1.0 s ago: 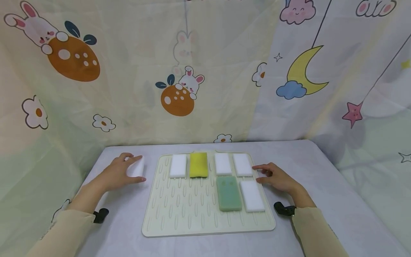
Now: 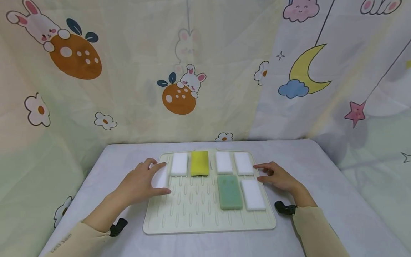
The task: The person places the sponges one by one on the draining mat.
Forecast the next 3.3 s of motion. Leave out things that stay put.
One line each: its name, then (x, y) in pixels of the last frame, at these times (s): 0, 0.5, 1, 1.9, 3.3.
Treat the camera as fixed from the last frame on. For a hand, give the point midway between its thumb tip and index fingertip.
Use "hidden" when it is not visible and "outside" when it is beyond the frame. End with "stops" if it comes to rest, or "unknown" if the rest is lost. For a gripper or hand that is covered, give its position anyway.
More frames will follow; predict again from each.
white sponge: (160, 177) (176, 185) (191, 191) (202, 193) (200, 194)
left hand: (167, 179) (184, 187) (200, 193) (210, 196) (203, 188)

